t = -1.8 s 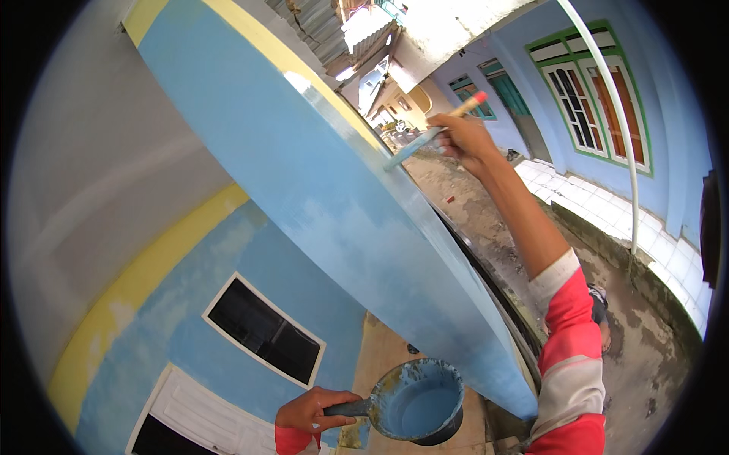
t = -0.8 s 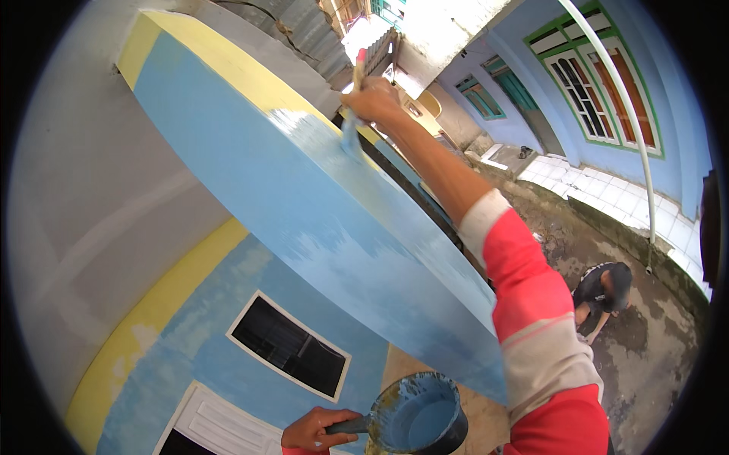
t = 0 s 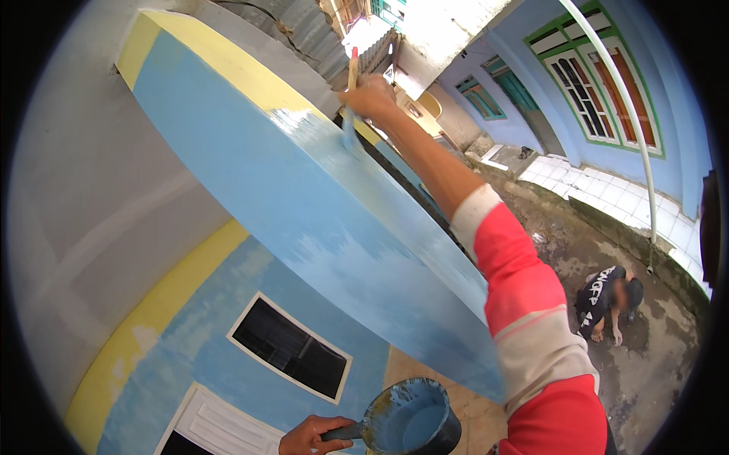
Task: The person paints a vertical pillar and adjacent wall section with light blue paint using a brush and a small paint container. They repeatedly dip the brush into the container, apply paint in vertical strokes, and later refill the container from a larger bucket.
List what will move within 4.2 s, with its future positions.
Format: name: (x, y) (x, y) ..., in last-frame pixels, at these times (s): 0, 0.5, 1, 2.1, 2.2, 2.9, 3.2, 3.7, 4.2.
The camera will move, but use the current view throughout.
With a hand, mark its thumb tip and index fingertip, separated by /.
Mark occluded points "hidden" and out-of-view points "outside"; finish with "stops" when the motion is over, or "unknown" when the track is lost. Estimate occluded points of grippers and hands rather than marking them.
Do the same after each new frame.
wide paintbrush with red-tipped wooden handle: (350, 105) (447, 182) (373, 124) (511, 271) (508, 272) (534, 309) (558, 397) (524, 434) outside
dark handled scoop of blue paint: (409, 419) (404, 418) (409, 412) (403, 417) (401, 418) (420, 437) (445, 452) outside outside
left hand: (351, 446)/(355, 428) (346, 440)/(349, 422) (353, 435)/(349, 414) (347, 431)/(353, 416) (346, 430)/(352, 415) (370, 445)/(378, 431) outside/(406, 452) outside outside
right hand: (346, 94)/(358, 99) (436, 171)/(441, 176) (385, 114)/(388, 118) (507, 264)/(508, 267) (504, 262)/(506, 265) (550, 295)/(545, 288) (574, 389)/(574, 381) (531, 429)/(538, 419) outside

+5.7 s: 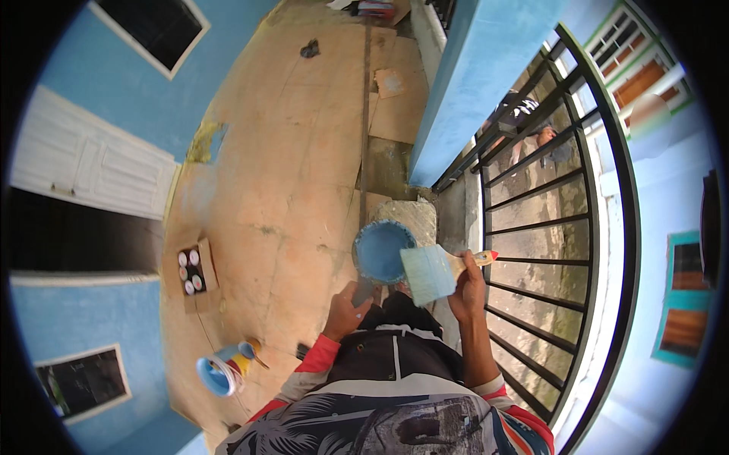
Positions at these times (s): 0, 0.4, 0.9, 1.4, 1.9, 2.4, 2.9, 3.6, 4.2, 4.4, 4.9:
wide paintbrush with red-tipped wooden handle: (448, 267) (436, 249) (420, 229) (394, 168) (366, 135) (379, 98) (355, 71) (325, 70) (302, 62) (293, 69) (280, 102)
dark handled scoop of blue paint: (383, 253) (371, 244) (358, 231) (317, 170) (310, 129) (356, 92) (364, 75) (330, 67) (322, 58) (315, 65) (303, 82)
left hand: (372, 297)/(364, 290) (372, 294)/(359, 288) (355, 277)/(346, 269) (294, 209)/(291, 201) (281, 157)/(282, 150) (320, 106)/(332, 97) (327, 81)/(343, 77) (308, 63)/(318, 58) (291, 61)/(298, 58) (285, 65)/(293, 64) (278, 77)/(286, 75)
right hand: (470, 253)/(457, 255) (453, 246)/(447, 238) (441, 218)/(436, 217) (415, 157)/(400, 155) (375, 126)/(370, 121) (387, 97)/(389, 95) (361, 70)/(357, 76) (325, 67)/(334, 72) (297, 63)/(307, 67) (287, 70)/(296, 74) (277, 102)/(289, 105)

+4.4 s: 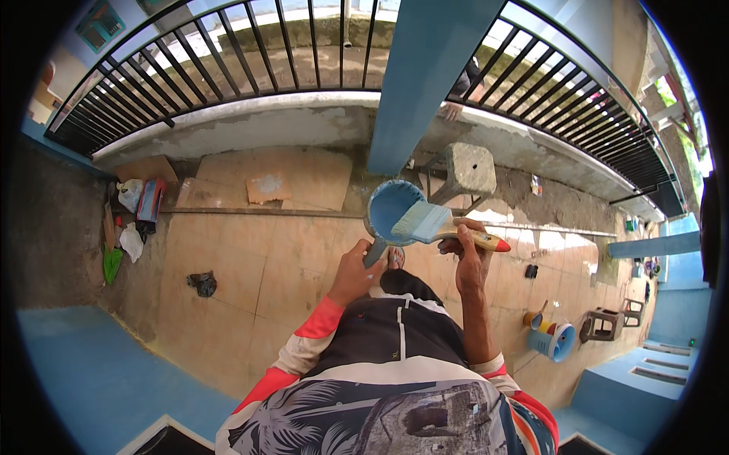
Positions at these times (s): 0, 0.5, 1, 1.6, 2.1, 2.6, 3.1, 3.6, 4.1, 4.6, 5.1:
wide paintbrush with red-tipped wooden handle: (447, 226) (472, 246) (459, 263) (457, 262) (446, 238) (393, 198) (372, 191) (369, 189) (387, 186) (372, 185) (372, 188)
dark handled scoop of blue paint: (396, 213) (401, 238) (412, 239) (409, 249) (386, 231) (376, 208) (362, 197) (363, 190) (369, 190) stops
left hand: (384, 261)/(372, 253) (384, 278)/(374, 268) (389, 277)/(383, 273) (387, 289)/(380, 283) (362, 262)/(358, 256) (352, 233)/(351, 226) (344, 213)/(344, 207) (345, 202)/(344, 200) (350, 200)/(349, 196) stops
right hand: (461, 229)/(457, 220) (484, 244)/(480, 233) (471, 266)/(464, 263) (468, 265)/(462, 263) (451, 242)/(450, 237) (395, 202)/(397, 196) (376, 195)/(374, 188) (369, 192)/(368, 187) (387, 185)/(388, 182) (372, 186)/(375, 183) (372, 187)/(375, 186)

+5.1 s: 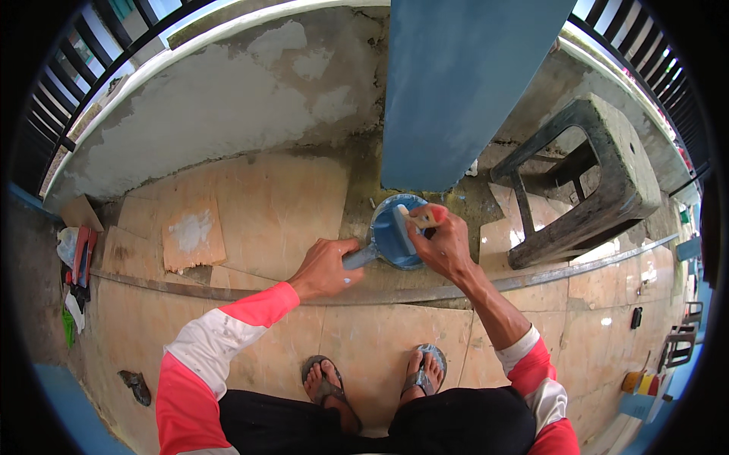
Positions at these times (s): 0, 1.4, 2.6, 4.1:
wide paintbrush with red-tipped wooden handle: (409, 224) (444, 212) (462, 125) (478, 101)
dark handled scoop of blue paint: (400, 232) (401, 218) (371, 254) (383, 229)
left hand: (359, 270)/(353, 258) (357, 254)/(350, 247) (324, 283)/(319, 275) (330, 270)/(325, 262)
right hand: (409, 223)/(415, 217) (453, 228)/(457, 209) (442, 103)/(432, 84) (481, 127)/(462, 104)

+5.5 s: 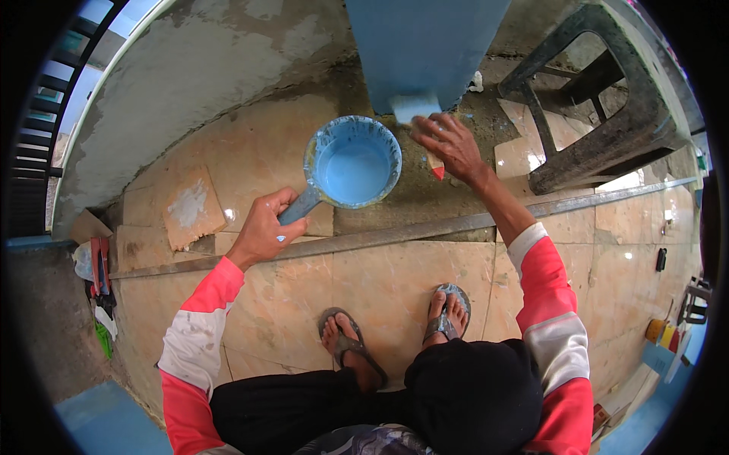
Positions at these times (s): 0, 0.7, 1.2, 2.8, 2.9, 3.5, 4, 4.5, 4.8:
wide paintbrush with red-tipped wooden handle: (424, 129) (393, 115) (391, 121) (463, 92) (489, 77) (525, 48) (532, 17) (495, 52) (517, 48)
dark handled scoop of blue paint: (352, 163) (329, 177) (331, 177) (358, 179) (358, 176) (371, 174) (379, 171) (387, 167) (391, 168)
left hand: (305, 219)/(297, 215) (287, 237)/(279, 232) (286, 236)/(279, 231) (305, 236)/(296, 230) (306, 232)/(298, 226) (314, 229)/(307, 221) (322, 225)/(315, 217) (326, 222)/(319, 213) (329, 222)/(322, 213)
right hand: (434, 136)/(414, 127) (404, 133)/(389, 117) (404, 137)/(388, 122) (473, 110)/(456, 98) (478, 103)/(468, 88) (512, 65)/(500, 50) (526, 22)/(518, 6) (505, 74)/(491, 56) (518, 71)/(514, 54)

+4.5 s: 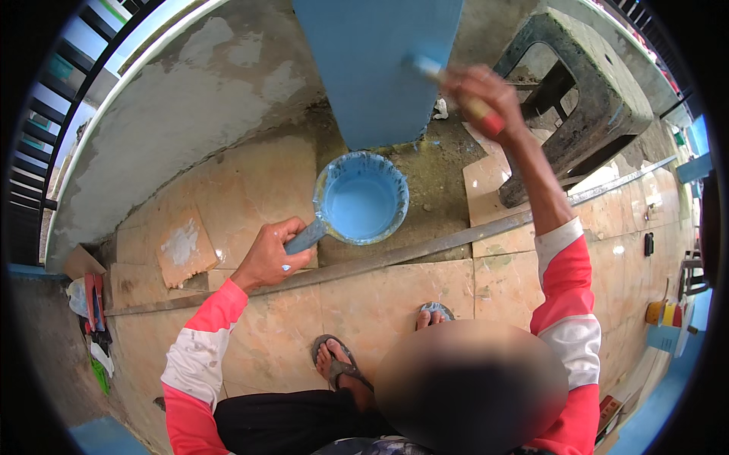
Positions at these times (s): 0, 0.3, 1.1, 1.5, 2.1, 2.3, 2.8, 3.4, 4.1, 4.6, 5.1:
wide paintbrush with red-tipped wooden handle: (447, 82) (464, 75) (431, 63) (437, 59) (450, 76) outside outside outside (420, 159) (389, 174) (399, 177)
dark handled scoop of blue paint: (360, 199) (363, 200) (371, 192) (374, 188) (371, 189) (376, 175) (382, 159) (380, 169) (381, 187) (383, 194) (394, 193)
left hand: (309, 252)/(303, 245) (312, 252)/(305, 245) (320, 245)/(311, 238) (320, 243)/(313, 235) (314, 245)/(309, 234) (316, 236)/(311, 226) (316, 225)/(310, 214) (316, 235)/(310, 224) (320, 248)/(314, 236) (326, 252)/(320, 240) (338, 247)/(330, 234)
right hand: (458, 100)/(442, 87) (468, 96)/(461, 82) (456, 72)/(432, 58) (449, 77)/(421, 67) (474, 69)/(445, 62) outside (510, 0)/outside outside (418, 156)/(414, 139) (393, 174)/(389, 158) (401, 176)/(399, 162)

